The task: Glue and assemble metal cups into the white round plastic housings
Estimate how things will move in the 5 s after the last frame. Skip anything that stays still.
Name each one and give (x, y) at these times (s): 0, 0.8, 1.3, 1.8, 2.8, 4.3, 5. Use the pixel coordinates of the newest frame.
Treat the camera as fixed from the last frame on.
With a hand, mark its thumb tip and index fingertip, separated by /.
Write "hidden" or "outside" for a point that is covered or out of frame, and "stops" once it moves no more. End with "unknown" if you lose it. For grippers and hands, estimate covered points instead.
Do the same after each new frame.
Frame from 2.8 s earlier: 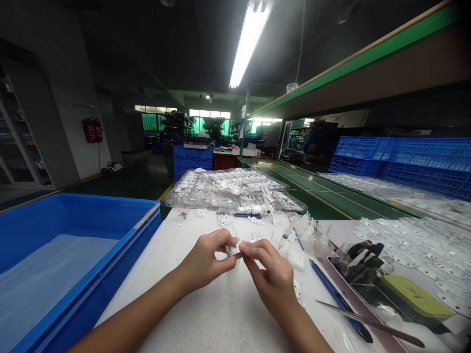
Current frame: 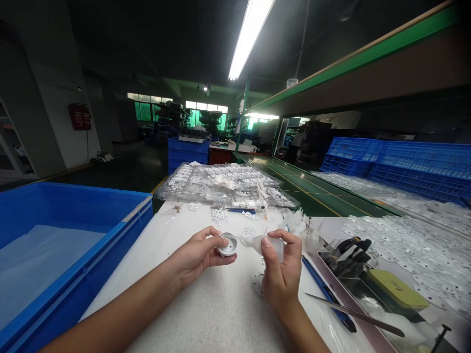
white round housing with metal cup: (228, 244) (208, 221) (208, 222) (210, 223) (225, 239) stops
translucent glue squeeze bottle: (266, 245) (234, 250) (231, 253) (231, 253) hidden hidden hidden
thin applicator stick: hidden hidden hidden (306, 216) (239, 229) (322, 224) hidden
left hand: (230, 240)/(219, 239) (209, 219)/(203, 219) (209, 221)/(202, 218) (210, 221)/(204, 220) (227, 234)/(216, 233) (228, 237)/(216, 234) (231, 234)/(219, 235)
right hand: (268, 240)/(270, 235) (234, 252)/(242, 242) (302, 221)/(312, 218) (301, 216)/(306, 219) (262, 226)/(252, 226) (334, 219)/(328, 223) (249, 231)/(245, 229)

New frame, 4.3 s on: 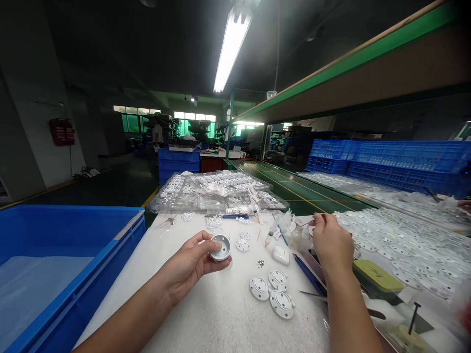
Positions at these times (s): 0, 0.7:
right hand: (317, 217)/(313, 221) (240, 236)/(237, 234)

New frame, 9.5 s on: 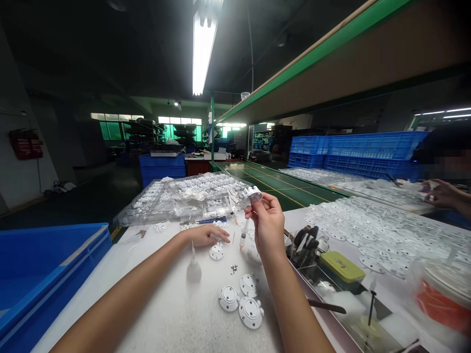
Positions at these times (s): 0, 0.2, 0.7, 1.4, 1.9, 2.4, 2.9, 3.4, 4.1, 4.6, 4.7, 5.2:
white round housing with metal cup: (254, 195) (256, 195) (261, 194) (268, 194) (278, 195) (276, 195) (280, 195) (277, 196) (275, 196) (273, 197) stops
left hand: (217, 243)/(230, 244) (226, 244)/(230, 245) (227, 231)/(227, 232) (228, 228)/(228, 231) (241, 221)/(246, 223) (253, 228)/(250, 226) (250, 237)/(257, 234) (253, 239)/(256, 235) (254, 238)/(258, 236) (233, 221)/(233, 222) (226, 222)/(226, 223) (214, 224)/(215, 224)
right hand: (253, 196)/(258, 195) (256, 196)/(260, 195) (260, 195)/(265, 194) (267, 194)/(273, 195) (278, 194)/(285, 197) (277, 196)/(284, 196) (280, 195)/(287, 197) (277, 195)/(283, 197) (277, 196)/(282, 198) (273, 196)/(278, 198) stops

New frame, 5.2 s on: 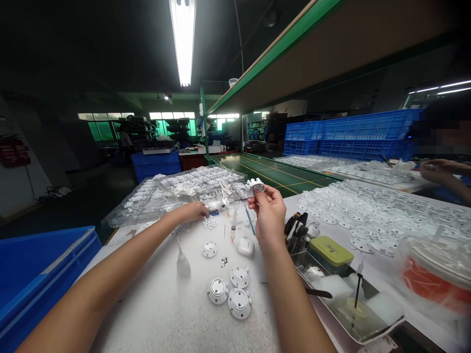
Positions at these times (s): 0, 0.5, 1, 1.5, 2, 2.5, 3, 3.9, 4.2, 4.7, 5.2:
white round housing with metal cup: (255, 186) (255, 186) (255, 187) (235, 193) (170, 227) (160, 239) (160, 246) (179, 227) (146, 268) (136, 288) (149, 273)
left hand: (205, 218)/(207, 218) (205, 216)/(208, 217) (209, 220)/(211, 217) (192, 215)/(197, 213) (144, 225)/(153, 215) (147, 241)/(157, 235) (147, 243)/(152, 240) (141, 218)/(149, 212) (197, 213)/(198, 209) (228, 219)/(232, 218) (240, 226)/(243, 222)
right hand: (257, 185)/(262, 187) (256, 186)/(261, 187) (255, 187)/(261, 188) (237, 192)/(242, 189) (185, 228)/(182, 218) (175, 243)/(168, 257) (176, 249)/(177, 275) (177, 224)/(183, 222) (154, 262)/(154, 255) (133, 288)/(143, 269) (149, 269)/(158, 256)

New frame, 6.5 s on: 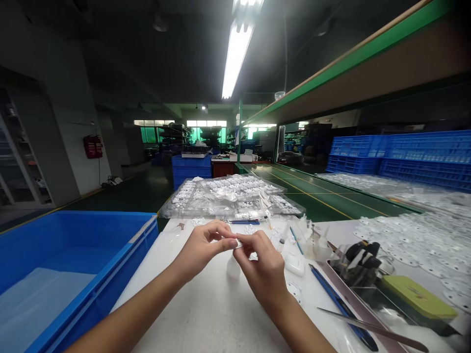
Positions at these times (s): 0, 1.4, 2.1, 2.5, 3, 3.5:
white round housing with metal cup: (238, 243) (210, 232) (225, 261) stops
translucent glue squeeze bottle: hidden (237, 251) (263, 234) (253, 241) stops
left hand: (238, 241)/(235, 241) (217, 230)/(211, 227) (233, 261)/(228, 257) (233, 261)/(228, 257) unknown
right hand: (241, 244)/(235, 239) (233, 257)/(237, 256) (256, 227)/(256, 225) (247, 235)/(250, 234) stops

